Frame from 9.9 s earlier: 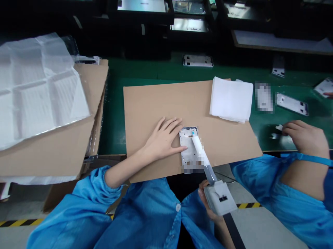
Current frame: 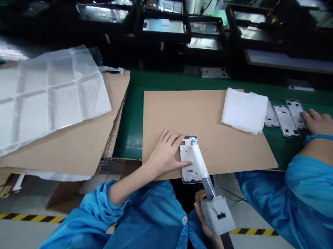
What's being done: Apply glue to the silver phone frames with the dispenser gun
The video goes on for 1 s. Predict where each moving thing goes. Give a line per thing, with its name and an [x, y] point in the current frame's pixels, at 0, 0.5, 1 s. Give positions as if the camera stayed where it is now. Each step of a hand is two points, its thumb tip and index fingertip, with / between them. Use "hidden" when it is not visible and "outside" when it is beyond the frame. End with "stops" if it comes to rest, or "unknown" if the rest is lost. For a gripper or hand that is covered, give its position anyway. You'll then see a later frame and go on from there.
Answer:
silver phone frame: [190, 160] [191, 159] [177, 138]
left hand: [192, 164]/[187, 136] [192, 162]/[186, 135] [186, 154]/[177, 134]

